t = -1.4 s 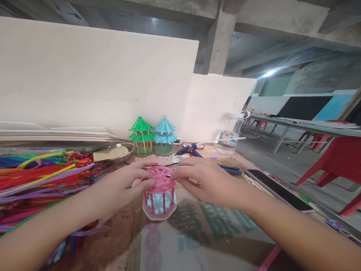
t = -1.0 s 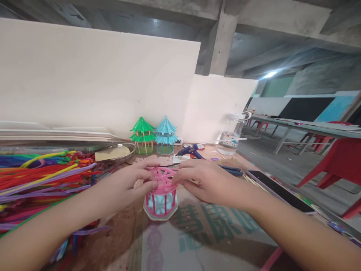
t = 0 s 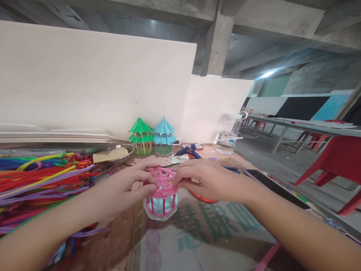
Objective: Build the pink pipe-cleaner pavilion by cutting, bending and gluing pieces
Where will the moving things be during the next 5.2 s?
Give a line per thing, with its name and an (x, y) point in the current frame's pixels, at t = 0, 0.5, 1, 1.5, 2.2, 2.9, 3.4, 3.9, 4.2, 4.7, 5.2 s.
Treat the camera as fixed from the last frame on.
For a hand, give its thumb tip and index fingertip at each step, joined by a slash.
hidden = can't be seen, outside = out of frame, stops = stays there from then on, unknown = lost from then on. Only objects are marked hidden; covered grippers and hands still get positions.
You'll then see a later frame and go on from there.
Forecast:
left hand: (158, 184)/(159, 194) (161, 186)/(165, 196) (155, 174)/(156, 171) (146, 161)/(132, 175) (149, 172)/(149, 178) (161, 187)/(165, 196) (169, 193)/(168, 202) (151, 166)/(146, 178) (147, 166)/(138, 179) (148, 168)/(144, 172) (145, 161)/(141, 169)
right hand: (180, 183)/(174, 190) (181, 191)/(178, 200) (182, 186)/(177, 194) (180, 184)/(176, 191) (180, 183)/(175, 190) (178, 197)/(176, 203) (180, 196)/(177, 203) (179, 192)/(174, 199) (183, 181)/(173, 177) (197, 165)/(189, 163) (189, 178)/(183, 175)

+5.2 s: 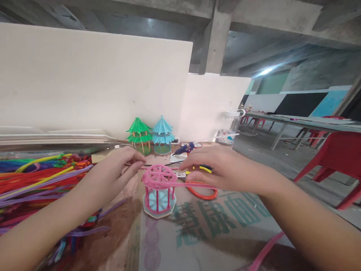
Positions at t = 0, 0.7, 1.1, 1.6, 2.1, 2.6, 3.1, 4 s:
pink pipe-cleaner pavilion frame: (160, 191) (159, 192) (159, 193) (153, 197) (146, 162) (153, 169) (156, 172) (156, 174)
left hand: (142, 161)/(138, 169) (159, 191)/(163, 162) (162, 191)/(166, 171) (160, 201)/(172, 168) (153, 173)/(146, 151) (159, 182)/(157, 161) (144, 172)/(159, 171) (145, 169)/(149, 182)
right hand: (186, 176)/(180, 174) (175, 176)/(166, 185) (175, 180)/(166, 190) (171, 182)/(165, 192) (159, 174)/(157, 174) (160, 178)/(160, 184) (160, 176)/(162, 180) (158, 178)/(161, 183)

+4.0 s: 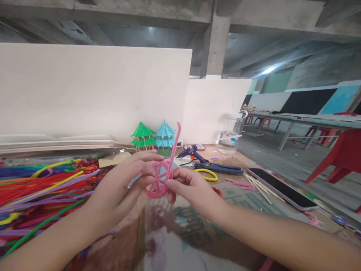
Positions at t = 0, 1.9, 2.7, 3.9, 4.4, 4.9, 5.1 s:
pink pipe-cleaner pavilion frame: (160, 177) (177, 145) (166, 164) (156, 186) (154, 190) (155, 189) (157, 188)
left hand: (150, 173)/(154, 184) (141, 252)/(138, 257) (156, 172)/(152, 178) (155, 190)/(163, 167) (157, 173)/(161, 176) (154, 177)/(157, 185) (158, 177)/(161, 188)
right hand: (162, 181)/(165, 186) (183, 150)/(183, 153) (168, 172)/(171, 173) (178, 162)/(182, 163) (164, 184)/(153, 183) (165, 186)/(157, 188) (168, 181)/(167, 173)

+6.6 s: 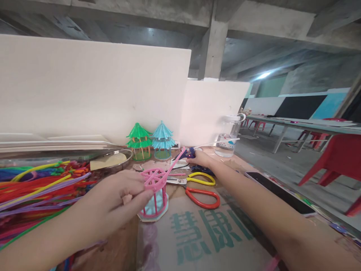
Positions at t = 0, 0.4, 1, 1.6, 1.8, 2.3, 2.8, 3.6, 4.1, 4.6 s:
pink pipe-cleaner pavilion frame: hidden (150, 195) (154, 192) stops
blue hot glue gun: (190, 154) (194, 144) (214, 140) (211, 157) (211, 173) (208, 185) (205, 186) (205, 186) (205, 187) (202, 186)
right hand: (186, 160)/(188, 158) (190, 150)/(192, 152) (202, 149)/(203, 148) (202, 169)/(200, 170) (202, 193)/(206, 186) (200, 208)/(207, 201) (196, 209)/(208, 202) (195, 209)/(204, 203) (196, 208)/(203, 202) (196, 209)/(207, 201)

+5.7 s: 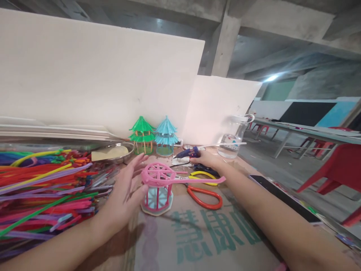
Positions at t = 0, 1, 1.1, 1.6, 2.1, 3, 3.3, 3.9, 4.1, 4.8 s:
left hand: (146, 179)/(146, 154) (151, 161)/(148, 170) (147, 152)/(143, 164) (114, 145)/(117, 147) (161, 189)/(156, 152) (160, 190)/(164, 160) (162, 193)/(170, 162) (160, 191)/(168, 164) (158, 192)/(166, 168) (158, 181)/(162, 189)
right hand: (190, 161)/(193, 159) (184, 181)/(181, 179) (184, 179)/(183, 183) (186, 174)/(185, 181) (184, 180)/(185, 185) (175, 180)/(169, 187) (175, 181)/(170, 190) (173, 184)/(168, 190) (172, 184)/(168, 190) (174, 189)/(169, 194)

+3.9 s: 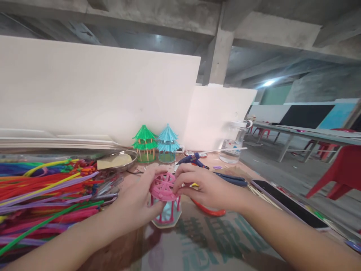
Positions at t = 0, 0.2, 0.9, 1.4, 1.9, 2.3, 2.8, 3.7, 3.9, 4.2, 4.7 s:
pink pipe-cleaner pavilion frame: (165, 199) (164, 200) (166, 200) (164, 192) (163, 193) (163, 194) (161, 195) (164, 194) (165, 194) (167, 194) (161, 192)
left hand: (165, 198)/(171, 171) (163, 199)/(169, 175) (163, 188)/(166, 196) (160, 187)/(165, 192) (161, 188)/(162, 191) (160, 186)/(165, 180) (165, 207)/(167, 177) (165, 194)/(172, 198) (166, 194)/(175, 197) (165, 192)/(170, 196) (158, 184)/(162, 186)
right hand: (177, 191)/(172, 197) (176, 191)/(172, 197) (179, 196)/(174, 201) (177, 193)/(173, 194) (177, 193)/(173, 200) (178, 192)/(172, 198) (178, 193)/(173, 202) (181, 192)/(171, 202) (181, 193)/(172, 201) (179, 193)/(172, 198) (166, 210)/(179, 221)

